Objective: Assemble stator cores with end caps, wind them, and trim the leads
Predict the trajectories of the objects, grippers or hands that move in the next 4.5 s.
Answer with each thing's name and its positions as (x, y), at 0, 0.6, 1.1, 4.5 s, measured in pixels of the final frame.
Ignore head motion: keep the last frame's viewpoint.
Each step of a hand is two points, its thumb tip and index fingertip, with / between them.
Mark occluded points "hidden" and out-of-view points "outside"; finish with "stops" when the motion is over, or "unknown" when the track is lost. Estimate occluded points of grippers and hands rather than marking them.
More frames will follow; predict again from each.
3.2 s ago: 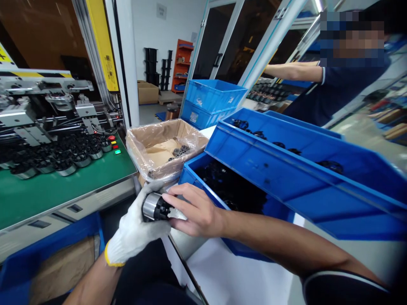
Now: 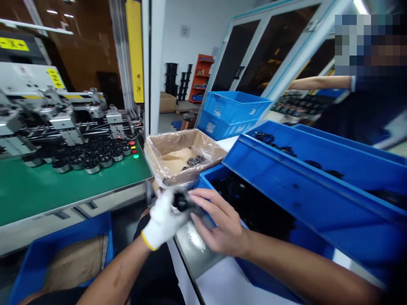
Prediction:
steel stator core: (180, 202) (178, 227) (183, 221) hidden
black plastic end cap: (182, 202) (178, 215) (181, 209) hidden
left hand: (186, 210)/(181, 192) (190, 246)/(186, 209) (180, 238)/(179, 192) (189, 154)/(190, 143)
right hand: (197, 215)/(188, 200) (185, 232)/(183, 211) (188, 224)/(187, 212) (224, 192)/(215, 193)

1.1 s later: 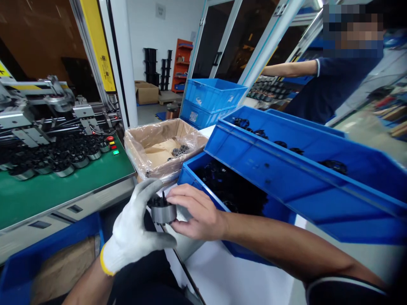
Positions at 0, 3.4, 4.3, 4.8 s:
steel stator core: hidden (169, 136) (141, 209) (155, 213)
left hand: (165, 229)/(160, 183) (171, 144)/(171, 132) (124, 204)/(144, 188) (143, 209)/(157, 193)
right hand: (170, 215)/(167, 203) (207, 177)/(199, 179) (167, 216)/(162, 212) (168, 212)/(165, 210)

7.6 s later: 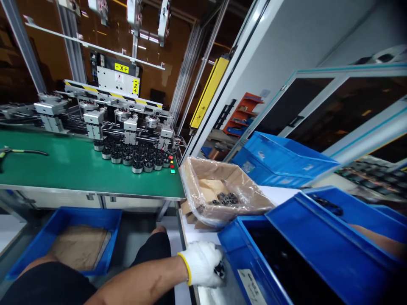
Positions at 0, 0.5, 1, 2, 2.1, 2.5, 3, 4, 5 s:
steel stator core: (219, 269) (234, 289) (196, 227) (199, 247) (198, 247) (195, 247) (196, 251) (194, 250) (193, 243)
black plastic end cap: (218, 271) (229, 290) (192, 230) (192, 242) (191, 242) (189, 242) (191, 242) hidden hidden
black plastic end cap: hidden hidden hidden (223, 261) (222, 261) (213, 259) (213, 266) (212, 266) (211, 263)
left hand: (239, 286)/(219, 261) outside/(228, 284) (198, 240)/(201, 212) (202, 274)/(208, 225) (198, 273)/(207, 224) (202, 268)/(203, 226) (202, 267)/(209, 225) (200, 276)/(200, 226) (189, 267)/(202, 223)

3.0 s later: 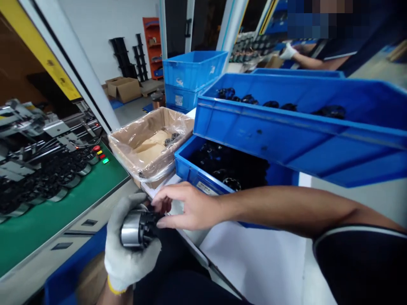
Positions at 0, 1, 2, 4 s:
steel stator core: (132, 230) (147, 219) (144, 215) (153, 197)
black plastic end cap: (122, 230) hidden hidden (157, 191)
black plastic end cap: (148, 229) (157, 223) (155, 221) (148, 206)
left hand: (152, 230)/(130, 199) (159, 233)/(145, 195) (152, 233)/(142, 193) (163, 199)/(151, 189)
right hand: (157, 227)/(154, 209) (162, 214)/(160, 213) (163, 212)/(160, 209) (172, 207)/(154, 200)

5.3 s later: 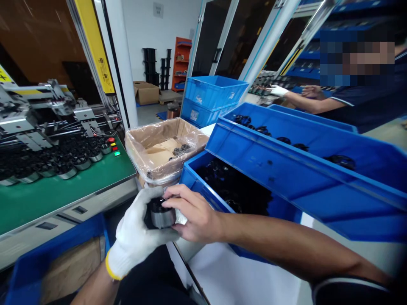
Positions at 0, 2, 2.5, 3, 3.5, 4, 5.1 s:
steel stator core: hidden hidden hidden (174, 137) (120, 206) (138, 203) (155, 211)
black plastic end cap: hidden hidden hidden hidden (206, 162) (162, 210) (163, 215)

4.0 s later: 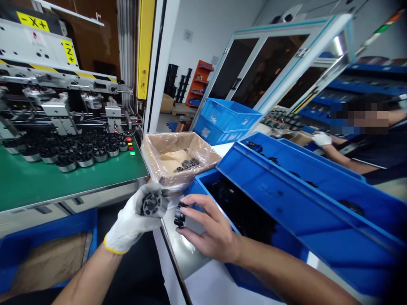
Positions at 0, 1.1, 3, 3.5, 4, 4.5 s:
steel stator core: (154, 204) (166, 216) (197, 232) (183, 219) (162, 214) (161, 213)
black plastic end cap: (181, 215) (176, 221) (194, 234) (188, 221) (160, 221) (154, 211)
black plastic end cap: hidden hidden hidden hidden (261, 150) (173, 215)
left hand: (162, 223)/(156, 189) (173, 233)/(170, 194) (202, 247)/(198, 224) (186, 232)/(192, 208) (159, 226)/(173, 194) (176, 231)/(165, 187)

